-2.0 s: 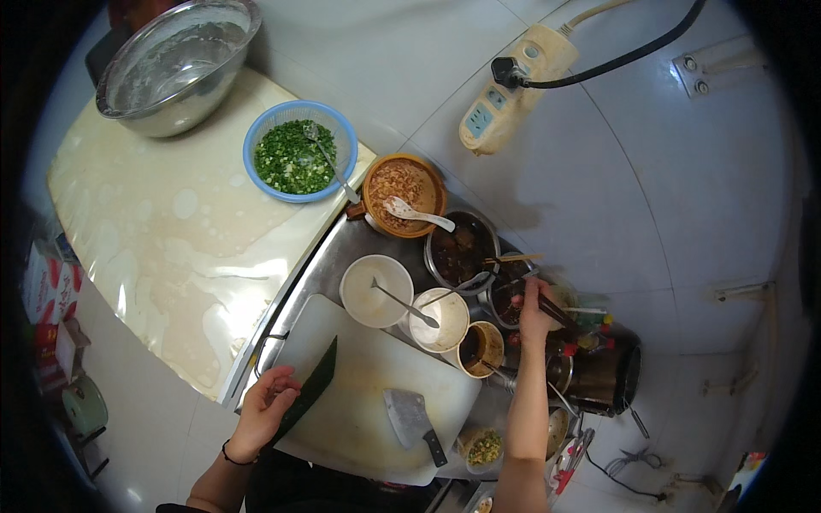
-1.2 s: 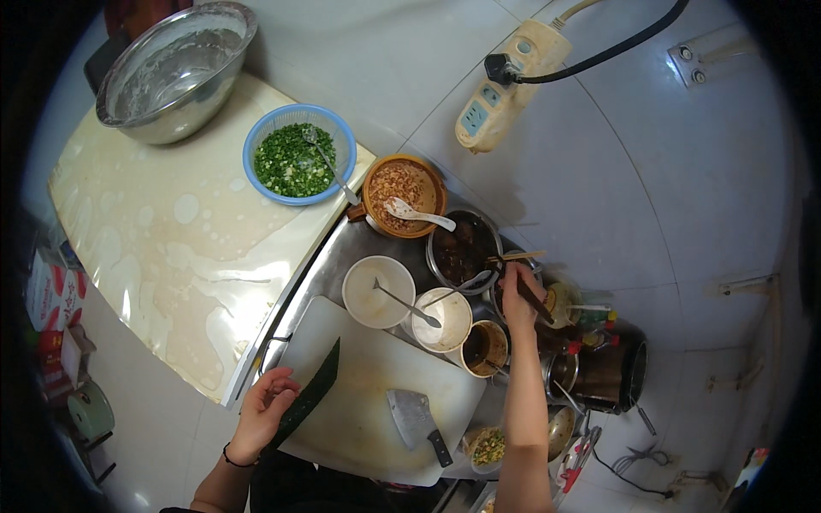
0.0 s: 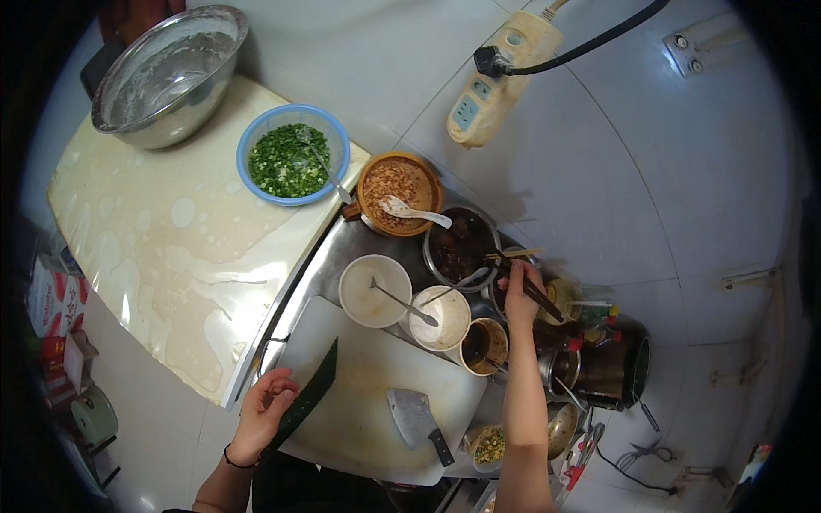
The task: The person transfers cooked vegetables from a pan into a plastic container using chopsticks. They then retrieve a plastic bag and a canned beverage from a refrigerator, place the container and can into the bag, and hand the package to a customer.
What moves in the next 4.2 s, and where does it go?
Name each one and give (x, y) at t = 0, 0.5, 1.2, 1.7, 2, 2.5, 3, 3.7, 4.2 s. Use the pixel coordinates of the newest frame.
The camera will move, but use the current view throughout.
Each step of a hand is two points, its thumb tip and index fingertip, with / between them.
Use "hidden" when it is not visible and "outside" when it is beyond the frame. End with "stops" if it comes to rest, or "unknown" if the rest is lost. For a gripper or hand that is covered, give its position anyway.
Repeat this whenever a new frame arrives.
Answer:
dark wooden chopsticks: (527, 286) (525, 286) (533, 287) (545, 289) (540, 295) (536, 302) (554, 312) (601, 479) (515, 488)
left hand: (289, 394)/(291, 373) (290, 394)/(292, 373) (290, 396)/(291, 374) (292, 397)/(294, 375) (290, 397)/(291, 374) (283, 395)/(284, 372) (285, 398)/(287, 377) (342, 448)/(342, 424) (427, 501)/(432, 481)
right hand: (516, 262)/(512, 262) (517, 263)/(514, 262) (534, 269)/(525, 272) (556, 285)/(550, 287) (549, 285)/(543, 288) (533, 284)/(527, 288) (549, 290)/(542, 295) (614, 484)/(606, 477) (519, 481)/(514, 480)

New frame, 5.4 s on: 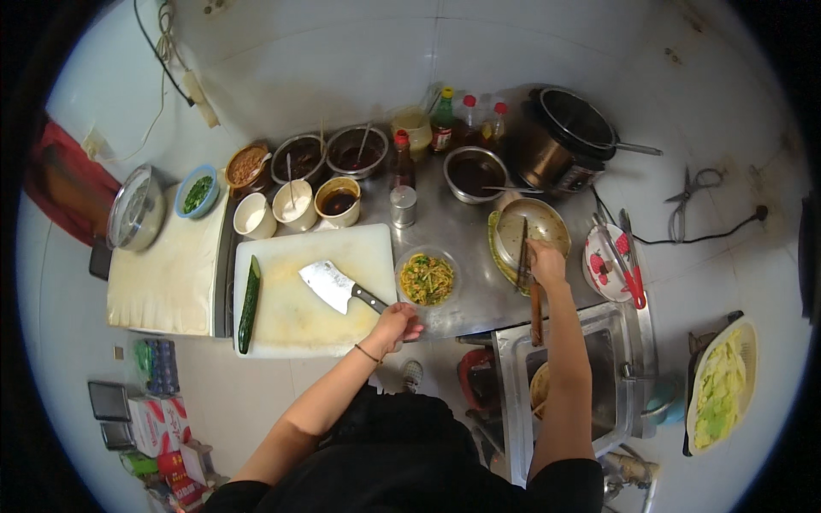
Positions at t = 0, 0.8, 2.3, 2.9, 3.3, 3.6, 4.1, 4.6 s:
clear plastic container of vegetables: (426, 278) (431, 261) hidden hidden hidden hidden hidden hidden
left hand: (409, 311)/(411, 311) (405, 258)/(409, 261) unknown
right hand: (534, 254)/(530, 240) (371, 498)/(365, 499) outside unknown

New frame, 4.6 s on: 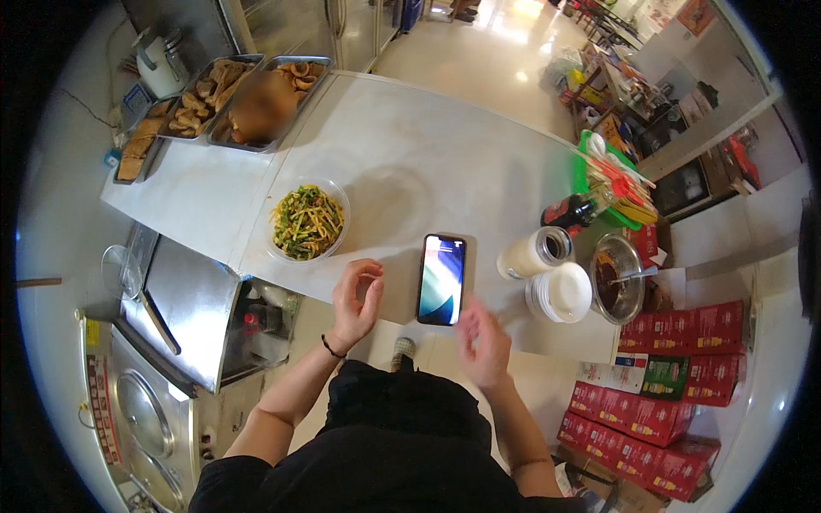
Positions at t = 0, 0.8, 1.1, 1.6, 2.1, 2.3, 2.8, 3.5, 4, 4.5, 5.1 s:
clear round plastic lid: hidden hidden hidden hidden hidden hidden hidden (427, 378) (357, 360) (355, 353) (294, 250)
left hand: (379, 280)/(378, 270) (388, 304)/(377, 282) (393, 305)/(378, 282) (433, 318)/(424, 273) (434, 332)/(432, 284) (427, 313)/(416, 257) (417, 313)/(395, 249) (395, 365)/(395, 359) (322, 361)/(330, 359) (316, 358)/(323, 350) (273, 273)/(271, 263)
right hand: (458, 326)/(464, 307) (457, 343)/(463, 337) (458, 336)/(464, 331) (464, 329)/(469, 325) (464, 332)/(469, 328) (461, 328)/(465, 325) (461, 325)/(461, 321) (461, 356)/(459, 356) (468, 286)/(465, 262) (468, 289)/(460, 264) (353, 259)/(358, 236)

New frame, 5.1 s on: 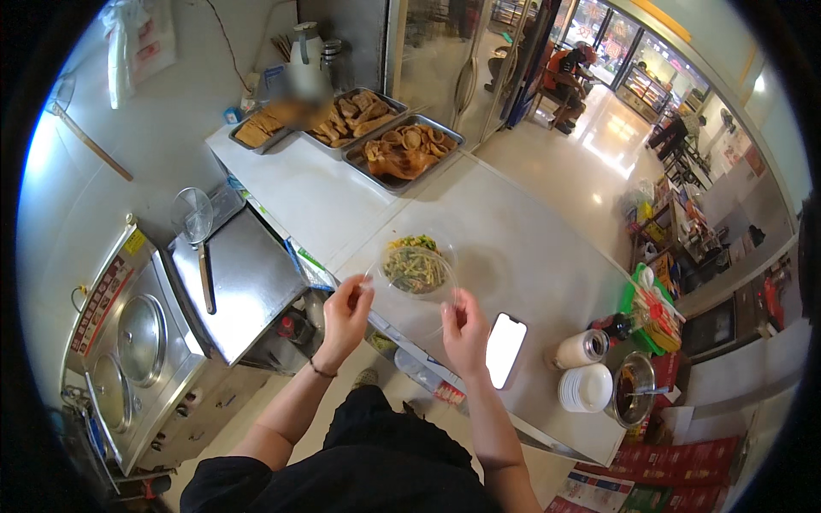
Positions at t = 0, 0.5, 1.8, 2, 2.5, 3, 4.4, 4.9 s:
clear round plastic lid: (410, 280) (416, 257) hidden hidden hidden (455, 264) stops
printed white plastic bag: hidden hidden (130, 13) (125, 12) (128, 2) hidden (710, 393) (714, 315)
left hand: (370, 291)/(371, 282) (387, 260)/(385, 249) (152, 30)/(145, 31) (142, 22)/(143, 23) (121, 21)/(120, 25) (314, 176)/(310, 165) (716, 379)/(715, 382) (720, 289)/(719, 294)
right hand: (444, 307)/(453, 292) (462, 265)/(467, 251) (437, 271)/(458, 240) (455, 260)/(468, 234) (440, 283)/(469, 249) (510, 488)/(546, 488) (699, 415)/(698, 401) (710, 320)/(698, 319)

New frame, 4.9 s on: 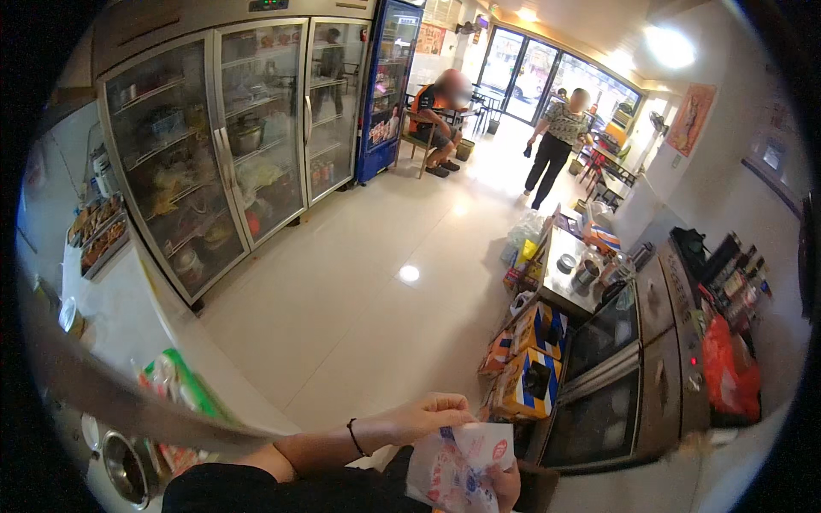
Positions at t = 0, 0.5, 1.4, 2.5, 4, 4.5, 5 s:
printed white plastic bag: (459, 467) (437, 249) (402, 114) (357, 91) (384, 106) (377, 119) (360, 126)
blue-framed glass refrigerator door: (389, 92) (389, 92) (389, 92) (394, 74) (432, 81) (434, 94) (434, 94)
left hand: (468, 415)/(466, 426) (393, 220)/(397, 226) (375, 112)/(376, 114) (340, 97)/(341, 94) (388, 109)/(390, 110) (383, 122)/(383, 123) (357, 130)/(356, 131)
right hand: (506, 455)/(494, 441) (458, 263)/(450, 262) (414, 126)/(413, 129) (370, 84)/(379, 73) (414, 87)/(424, 81) (422, 103)/(429, 101) (362, 124)/(359, 119)

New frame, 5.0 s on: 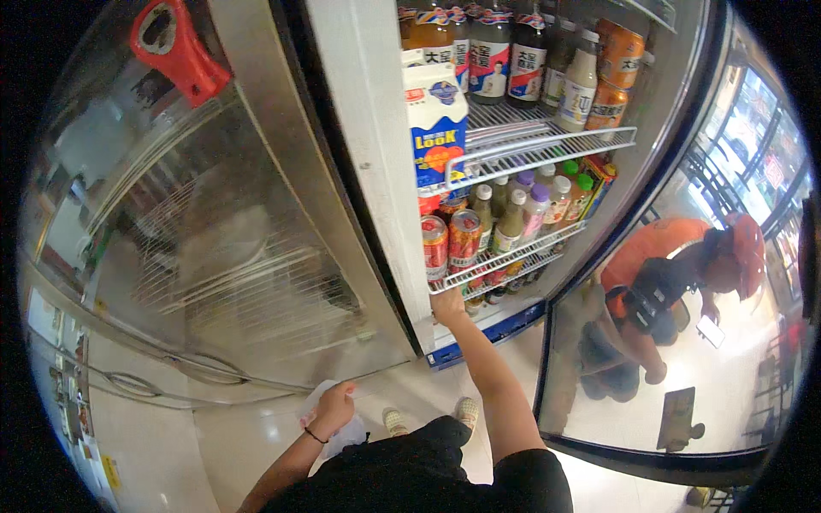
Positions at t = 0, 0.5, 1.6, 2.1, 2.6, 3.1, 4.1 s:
printed white plastic bag: (333, 421) (319, 420) (378, 464) (378, 467) outside outside hidden
blue Pepsi can: hidden (443, 311) hidden hidden hidden (223, 491) hidden
left hand: (348, 397)/(353, 387) (332, 395)/(337, 388) (362, 430)/(363, 422) (358, 440)/(356, 430) outside outside unknown
right hand: (433, 300)/(430, 281) (438, 320)/(445, 296) (492, 320)/(495, 317) (375, 405)/(383, 410) (276, 459)/(290, 464) (204, 480)/(219, 485) unknown

